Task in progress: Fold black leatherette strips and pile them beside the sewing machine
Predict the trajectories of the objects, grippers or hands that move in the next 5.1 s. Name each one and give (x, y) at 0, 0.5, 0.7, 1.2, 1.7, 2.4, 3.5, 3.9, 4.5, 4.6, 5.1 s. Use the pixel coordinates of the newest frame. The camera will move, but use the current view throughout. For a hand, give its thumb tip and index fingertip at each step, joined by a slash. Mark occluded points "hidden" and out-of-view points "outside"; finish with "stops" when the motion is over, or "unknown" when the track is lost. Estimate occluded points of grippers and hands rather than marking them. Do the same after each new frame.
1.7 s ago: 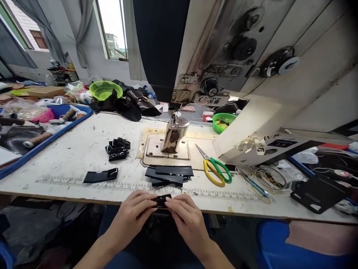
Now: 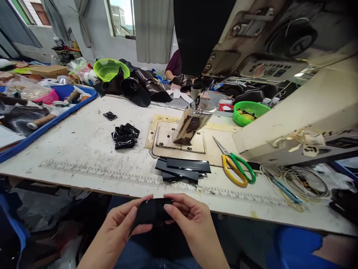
glossy black leatherette strip: (153, 211) (161, 212) (161, 213) (161, 218) (162, 218) (163, 215) (162, 200) (163, 192) (118, 153) stops
glossy black leatherette strip: (189, 165) (189, 165) (189, 165) (189, 165) (189, 165) (189, 165) (189, 165) (189, 165) (189, 165) (189, 164) (187, 182)
left hand: (136, 204)/(148, 198) (155, 208)/(153, 208) (155, 208)/(152, 209) (160, 212)/(156, 222) (157, 212)/(149, 237) (161, 211)/(158, 229) (164, 189)/(161, 206) (163, 183)/(163, 182) unknown
right hand: (165, 203)/(162, 197) (170, 212)/(166, 204) (170, 213)/(165, 204) (164, 215)/(161, 207) (158, 218)/(161, 226) (160, 220)/(160, 208) (168, 186)/(168, 206) (190, 177)/(175, 186) (212, 174)/(212, 167) (211, 167)/(213, 159) (213, 183)/(208, 184)

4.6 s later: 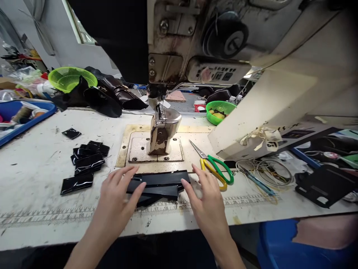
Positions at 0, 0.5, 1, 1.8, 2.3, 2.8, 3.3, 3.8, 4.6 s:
glossy black leatherette strip: (165, 179) (163, 202) (146, 229) (149, 227) (148, 227) (150, 226) (157, 226) (151, 225) (150, 223)
left hand: (139, 184)/(138, 169) (144, 207)/(141, 200) (133, 229)/(119, 212) (121, 222)/(116, 200) unknown
right hand: (186, 180)/(189, 168) (188, 201)/(184, 201) (171, 222)/(172, 216) (171, 220)/(178, 211) (173, 221)/(181, 214) (176, 222)/(177, 216) (178, 228)/(170, 218) (163, 235)/(155, 218) (169, 238)/(152, 230)

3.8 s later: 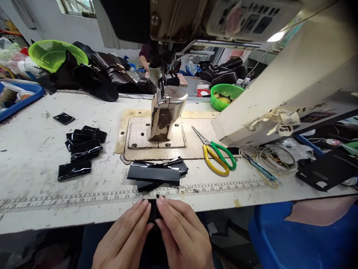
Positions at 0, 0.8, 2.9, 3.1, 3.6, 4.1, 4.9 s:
glossy black leatherette strip: (154, 208) (152, 207) (67, 163) (63, 161) stops
glossy black leatherette strip: (153, 174) (153, 174) (153, 174) (155, 173) (156, 202) (155, 198) (154, 199)
left hand: (140, 227)/(151, 211) (136, 235)/(150, 213) (80, 186)/(74, 161) (131, 177)/(129, 167) (136, 213)/(142, 189) (135, 222)/(153, 204) (140, 223)/(154, 204)
right hand: (166, 219)/(158, 204) (172, 221)/(155, 213) (178, 175)/(178, 163) (178, 176)/(177, 169) (179, 199)/(170, 184) (175, 213)/(157, 202) (173, 214)/(157, 200)

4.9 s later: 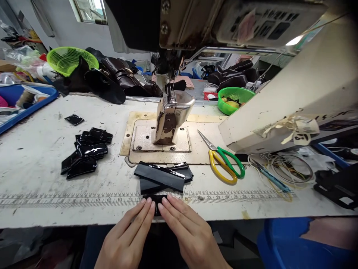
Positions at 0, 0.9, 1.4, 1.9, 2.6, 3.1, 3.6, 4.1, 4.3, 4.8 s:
glossy black leatherette strip: (157, 205) (158, 204) (157, 206) (128, 205) (93, 173) stops
glossy black leatherette strip: (159, 177) (159, 177) (159, 177) (159, 177) (159, 178) (161, 213) (159, 209) (160, 209) (157, 209) (156, 209)
left hand: (142, 228)/(156, 209) (154, 235)/(160, 206) (144, 229)/(153, 212) (101, 244)/(118, 227) (139, 173)/(144, 172) (140, 212)/(143, 202) (144, 222)/(157, 209) (139, 230)/(157, 212) stops
right hand: (176, 222)/(160, 206) (179, 226)/(158, 209) (170, 228)/(157, 210) (168, 231)/(154, 222) (179, 183)/(176, 176) (179, 211)/(179, 196) (174, 220)/(164, 206) (182, 219)/(164, 211) (177, 222)/(161, 210) (176, 223)/(160, 209)

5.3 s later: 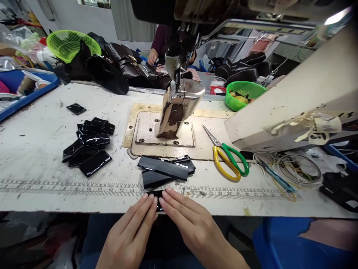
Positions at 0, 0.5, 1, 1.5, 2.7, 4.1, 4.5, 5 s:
glossy black leatherette strip: (158, 200) (156, 200) (159, 199) (157, 199) (95, 161) stops
glossy black leatherette strip: (163, 167) (163, 167) (163, 167) (163, 167) (163, 167) (158, 200) stops
left hand: (147, 219)/(158, 203) (144, 229)/(158, 206) (148, 224)/(161, 206) (143, 216)/(144, 200) (120, 175)/(125, 158) (142, 211)/(155, 192) (141, 215)/(158, 201) (140, 219)/(158, 204)
right hand: (176, 214)/(159, 202) (176, 220)/(157, 204) (175, 228)/(158, 205) (184, 229)/(177, 206) (184, 174)/(182, 164) (176, 219)/(163, 203) (178, 212)/(163, 199) (176, 211)/(164, 203)

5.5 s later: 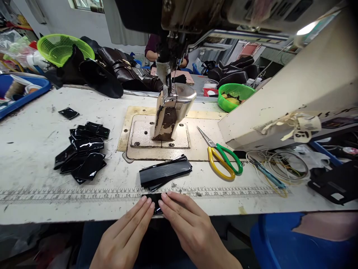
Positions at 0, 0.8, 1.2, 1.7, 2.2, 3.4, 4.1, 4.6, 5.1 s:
glossy black leatherette strip: (156, 203) (156, 203) (155, 203) (155, 202) (155, 203) (126, 187) (90, 170) stops
glossy black leatherette strip: (165, 171) (165, 171) (165, 171) (165, 171) (165, 171) (165, 171) (166, 179) (162, 204) (157, 207)
left hand: (137, 227)/(153, 209) (134, 223)/(153, 208) (147, 229)/(157, 208) (148, 228)/(156, 205) (140, 228)/(150, 210) (94, 224)/(111, 211) (143, 177)/(146, 171) (140, 204)/(142, 186) (139, 224)/(154, 204)
right hand: (171, 214)/(158, 204) (172, 214)/(157, 203) (167, 223)/(157, 205) (172, 232)/(158, 207) (166, 228)/(160, 207) (196, 208)/(182, 196) (197, 186)/(184, 188) (181, 202)/(179, 190) (178, 224)/(162, 205)

